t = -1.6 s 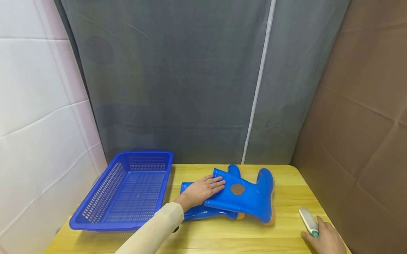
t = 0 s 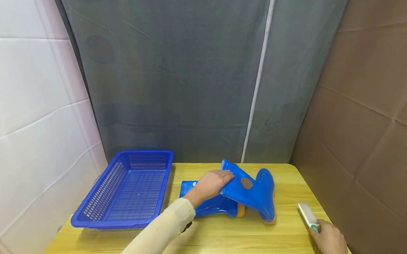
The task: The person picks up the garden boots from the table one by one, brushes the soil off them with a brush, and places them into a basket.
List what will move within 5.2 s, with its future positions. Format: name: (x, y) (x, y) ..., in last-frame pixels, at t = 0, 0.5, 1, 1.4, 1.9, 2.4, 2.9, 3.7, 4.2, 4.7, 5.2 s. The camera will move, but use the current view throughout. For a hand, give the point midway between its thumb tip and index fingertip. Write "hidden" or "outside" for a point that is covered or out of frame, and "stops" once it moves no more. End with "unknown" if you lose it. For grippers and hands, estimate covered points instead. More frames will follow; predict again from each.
blue rubber garden boot: (251, 190) (254, 200) (254, 214) (255, 218) (254, 220) (254, 220) (255, 217) (253, 220) stops
white brush with green handle: (311, 222) (306, 216) (293, 208) (290, 207) (285, 210) (283, 209) (278, 205) (268, 207) (266, 211) (266, 216) (266, 218)
brown soil patch: (247, 183) (255, 192) (252, 207) (252, 213) (250, 214) (250, 215) (252, 210) (249, 216) stops
left hand: (223, 181) (231, 193) (228, 216) (229, 228) (225, 228) (225, 230) (226, 217) (224, 225) (224, 225) unknown
right hand: (302, 224) (297, 218) (285, 212) (282, 212) (278, 213) (276, 211) (269, 205) (261, 208) (259, 210) (259, 214) (259, 218)

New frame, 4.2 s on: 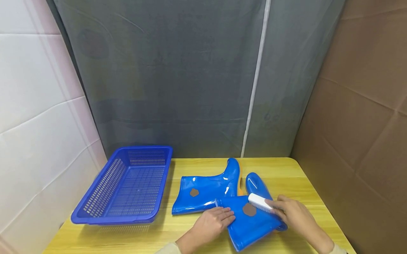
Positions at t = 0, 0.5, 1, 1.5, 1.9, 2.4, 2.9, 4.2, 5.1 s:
white brush with green handle: (266, 205) (266, 210) (266, 213) (267, 200) (265, 205) (265, 211) (262, 219) (270, 216) (262, 204)
brown soil patch: (249, 210) (249, 210) (249, 210) (249, 210) (249, 210) (249, 210) hidden (249, 218) (251, 215)
right hand: (259, 204) (258, 209) (259, 212) (262, 203) (261, 207) (260, 211) (257, 218) (264, 216) (255, 206)

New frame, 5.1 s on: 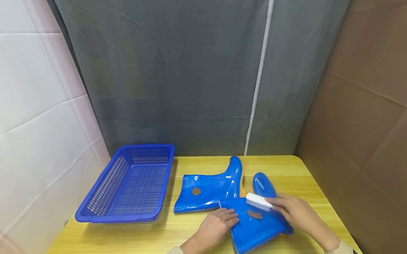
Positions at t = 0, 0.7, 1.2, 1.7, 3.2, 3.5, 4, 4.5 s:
white brush with green handle: (265, 203) (277, 213) (262, 212) (279, 216) (270, 221) (266, 212) (269, 222) (269, 222)
brown soil patch: (254, 214) (254, 214) (254, 215) (254, 215) (253, 223) (251, 221) (256, 230) (258, 228)
right hand: (259, 205) (271, 212) (255, 213) (271, 214) (263, 219) (260, 213) (262, 221) (264, 221)

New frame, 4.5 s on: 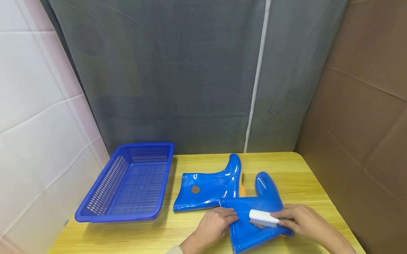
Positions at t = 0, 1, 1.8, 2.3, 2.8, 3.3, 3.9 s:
white brush with green handle: (269, 219) (265, 224) (266, 227) (269, 233) (273, 241) (280, 249) (275, 226)
brown soil patch: (258, 225) (257, 231) (261, 237) hidden hidden hidden (257, 251)
left hand: (227, 218) (228, 218) (227, 212) (226, 209) (225, 208) stops
right hand: (264, 219) (258, 222) (261, 225) (263, 234) (269, 241) (275, 248) (269, 228)

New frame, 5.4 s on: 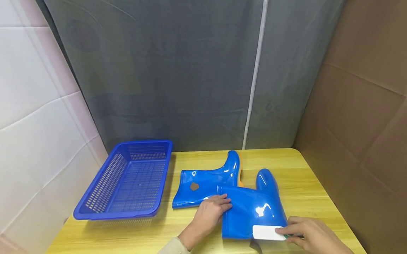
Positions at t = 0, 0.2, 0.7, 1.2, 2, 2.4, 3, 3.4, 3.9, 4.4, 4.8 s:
white brush with green handle: (275, 233) (275, 233) (276, 233) (269, 237) (276, 234) (263, 232) (262, 227) (262, 223) (262, 239) (262, 235) (279, 238)
left hand: (221, 205) (221, 206) (220, 204) (219, 205) (220, 203) (219, 203) (219, 200) stops
right hand: (269, 237) (268, 237) (268, 237) (263, 241) (267, 238) (255, 234) unknown

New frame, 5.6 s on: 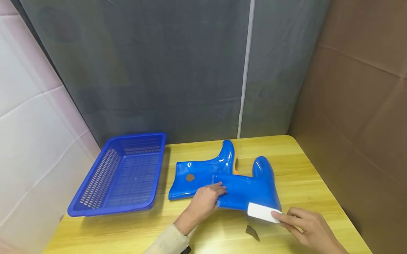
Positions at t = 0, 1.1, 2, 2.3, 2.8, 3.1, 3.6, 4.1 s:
blue rubber garden boot: (250, 190) (250, 191) (250, 192) (250, 194) (251, 192) (252, 192) (253, 192) (253, 179)
white brush with green handle: (271, 215) (268, 215) (268, 212) (254, 222) (280, 223) (283, 221) (288, 216) (294, 209)
left hand: (215, 192) (215, 193) (217, 193) (215, 195) (215, 196) (232, 211) (240, 210) (252, 189)
right hand: (268, 218) (264, 218) (262, 216) (249, 224) (275, 225) (277, 222) (283, 218) (287, 211)

